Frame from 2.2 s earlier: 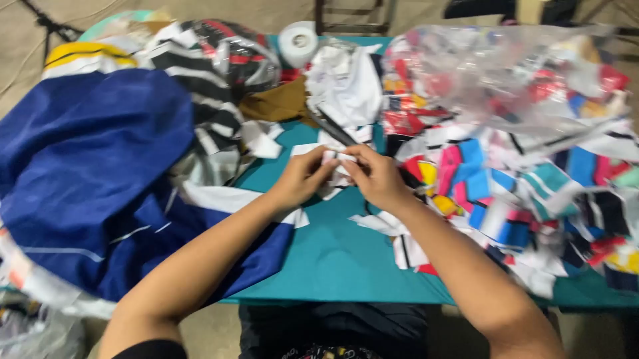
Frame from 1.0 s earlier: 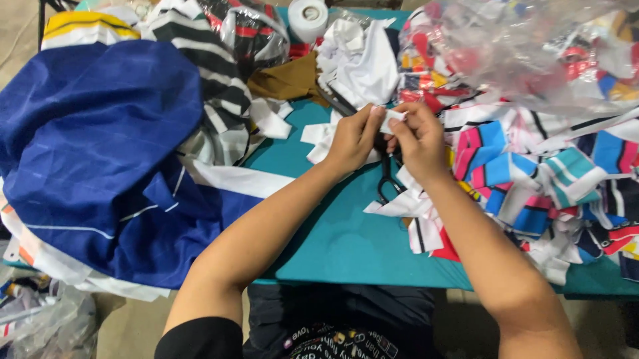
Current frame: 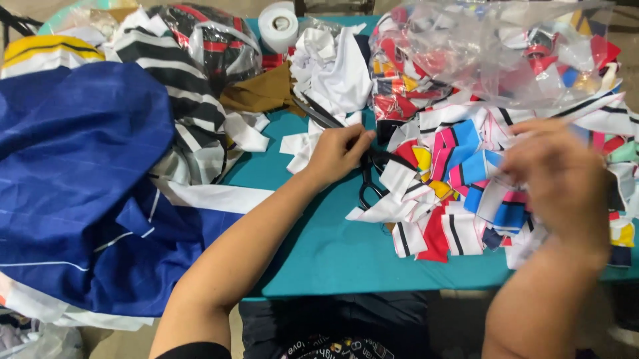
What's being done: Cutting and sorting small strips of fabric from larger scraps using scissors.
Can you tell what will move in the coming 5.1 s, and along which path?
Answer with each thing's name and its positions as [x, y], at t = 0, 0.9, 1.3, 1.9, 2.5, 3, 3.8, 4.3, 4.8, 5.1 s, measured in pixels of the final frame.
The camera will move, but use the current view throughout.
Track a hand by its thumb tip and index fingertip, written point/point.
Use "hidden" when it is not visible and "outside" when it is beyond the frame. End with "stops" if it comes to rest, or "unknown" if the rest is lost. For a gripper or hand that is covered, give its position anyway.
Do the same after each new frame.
long white fabric strip with black stripe: [393, 195] [398, 178] [396, 181] [348, 154] [307, 149] [318, 160] [307, 166] [306, 156] [321, 162] [314, 165]
left hand: [373, 134]/[359, 151] [391, 168]/[396, 151] [387, 164]/[393, 153] [300, 121]/[306, 128] [294, 121]/[287, 109] [299, 128]/[284, 91] [306, 122]/[311, 113] [321, 145]/[314, 115] [324, 140]/[314, 100] [307, 120]/[286, 104]
right hand: [525, 136]/[508, 170] [415, 157]/[416, 151] [453, 206]/[440, 207] [380, 173]/[381, 152] [330, 157]/[323, 149] [344, 150]/[338, 142] [348, 194]/[342, 173] [320, 172]/[332, 134] [343, 172]/[327, 158] [344, 183]/[322, 157]

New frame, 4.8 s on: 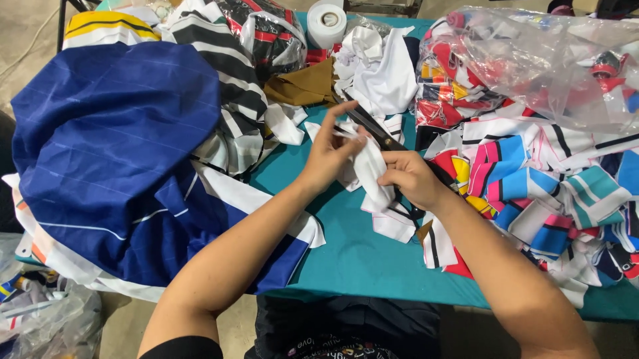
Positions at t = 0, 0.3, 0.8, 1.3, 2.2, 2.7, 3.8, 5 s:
long white fabric strip with black stripe: [369, 167] [366, 168] [373, 163] [362, 159] [380, 183] [375, 182] [370, 179] [378, 177]
left hand: [364, 143]/[358, 102] [349, 121]/[330, 103] [353, 121]/[372, 156] [343, 109]/[348, 131] [371, 143]/[369, 119] [363, 137]/[359, 139] [361, 135]/[354, 143] [369, 152]/[385, 123]
right hand: [376, 177]/[362, 161] [378, 188]/[359, 160] [377, 181]/[365, 134] [378, 191]/[357, 156] [381, 163]/[381, 135] [375, 162]/[386, 161] [364, 181]/[355, 183] [383, 178]/[370, 187]

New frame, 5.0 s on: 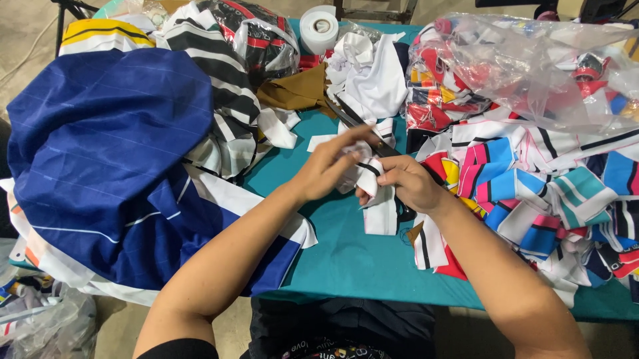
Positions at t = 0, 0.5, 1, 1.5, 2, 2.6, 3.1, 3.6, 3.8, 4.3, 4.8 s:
long white fabric strip with black stripe: [369, 177] [361, 168] [353, 161] [366, 178] [367, 155] [366, 163] [365, 161] [362, 163] [362, 162] [367, 158] [375, 161]
left hand: [359, 153]/[375, 125] [345, 145]/[341, 145] [330, 136]/[328, 131] [360, 172]/[365, 166] [344, 144]/[348, 138] [364, 154]/[372, 148] [363, 150]/[365, 147] [364, 153]/[361, 149] [362, 152]/[359, 148] [363, 153]/[362, 148] [365, 162]/[364, 158]
right hand: [374, 179]/[362, 188] [366, 175]/[359, 186] [366, 168]/[367, 187] [364, 178]/[367, 189] [379, 148]/[380, 138] [376, 150]/[372, 148] [371, 155]/[365, 156] [367, 158]/[366, 160] [367, 154]/[366, 161] [384, 143]/[382, 143] [396, 143]/[396, 137]

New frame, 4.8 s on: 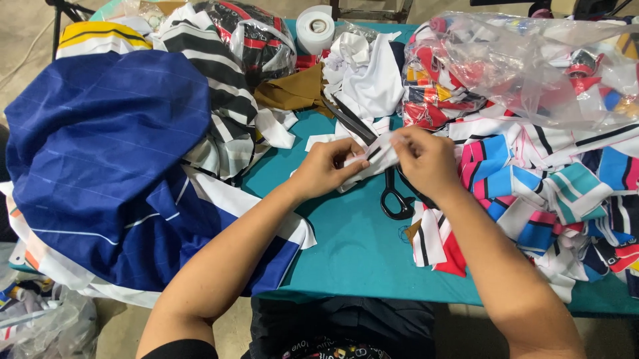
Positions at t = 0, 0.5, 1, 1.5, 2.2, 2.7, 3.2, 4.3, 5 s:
long white fabric strip with black stripe: [373, 160] [379, 180] [415, 215] [390, 141] [389, 162] [393, 158] [397, 158] [410, 150] [415, 159]
left hand: [363, 161]/[363, 157] [379, 181]/[379, 180] [379, 212]/[376, 210] [333, 138]/[336, 135] [339, 190]/[329, 197] [337, 181]/[341, 164] [335, 197]/[359, 189] [353, 184]/[362, 181] [367, 200]/[367, 201]
right hand: [394, 141]/[393, 136] [395, 170]/[398, 167] [479, 179]/[469, 197] [461, 118]/[455, 121] [462, 122]/[456, 119] [464, 120]/[462, 117] [468, 125]/[465, 117] [457, 126]/[474, 112] [462, 123]/[470, 112]

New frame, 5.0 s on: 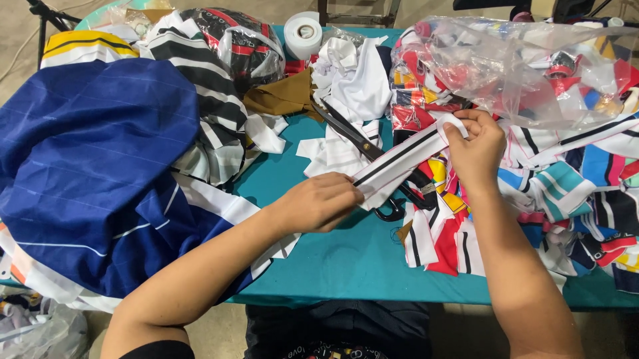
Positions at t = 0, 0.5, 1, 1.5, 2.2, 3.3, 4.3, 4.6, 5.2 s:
long white fabric strip with black stripe: [404, 162] [406, 169] [391, 179] [359, 176] [378, 165] [381, 181] [371, 148] [377, 142] [388, 141]
left hand: [359, 204]/[359, 204] [358, 241]/[380, 223] [362, 231]/[372, 229] [364, 226]/[370, 224] [339, 205]/[346, 212] [350, 199]/[351, 192] [328, 159]/[325, 142] [323, 153]/[328, 144] [333, 159]/[336, 167]
right hand: [449, 126]/[457, 114] [448, 126]/[452, 116] [423, 131]/[417, 125] [366, 127]/[359, 122] [411, 123]/[405, 116] [427, 113]/[423, 106] [420, 112]/[428, 102] [429, 108]/[440, 94] [444, 106]/[451, 103]

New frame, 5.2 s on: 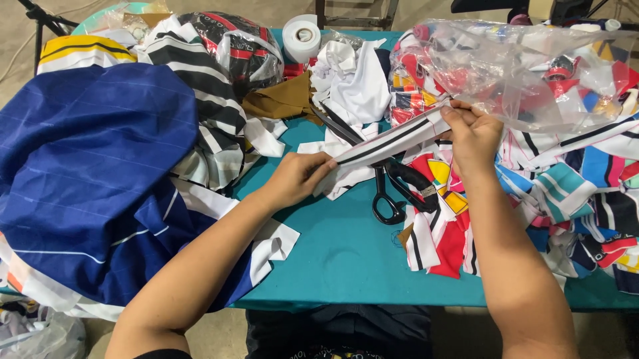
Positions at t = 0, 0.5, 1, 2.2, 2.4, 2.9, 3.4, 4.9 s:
long white fabric strip with black stripe: [387, 144] [384, 163] [392, 138] [392, 152] [396, 149] [392, 140] [407, 170] [386, 158]
left hand: [333, 162]/[336, 170] [337, 182]/[348, 178] [328, 157]/[334, 155] [328, 188]/[339, 172] [310, 191]/[339, 190] [331, 170]/[334, 166] [372, 238]/[373, 233] [351, 201]/[346, 192]
right hand: [443, 108]/[450, 105] [440, 112]/[443, 107] [458, 104]/[464, 103] [464, 105]/[462, 112] [473, 104]/[483, 100] [473, 103]/[484, 98] [454, 109]/[453, 110] [439, 112]/[439, 110]

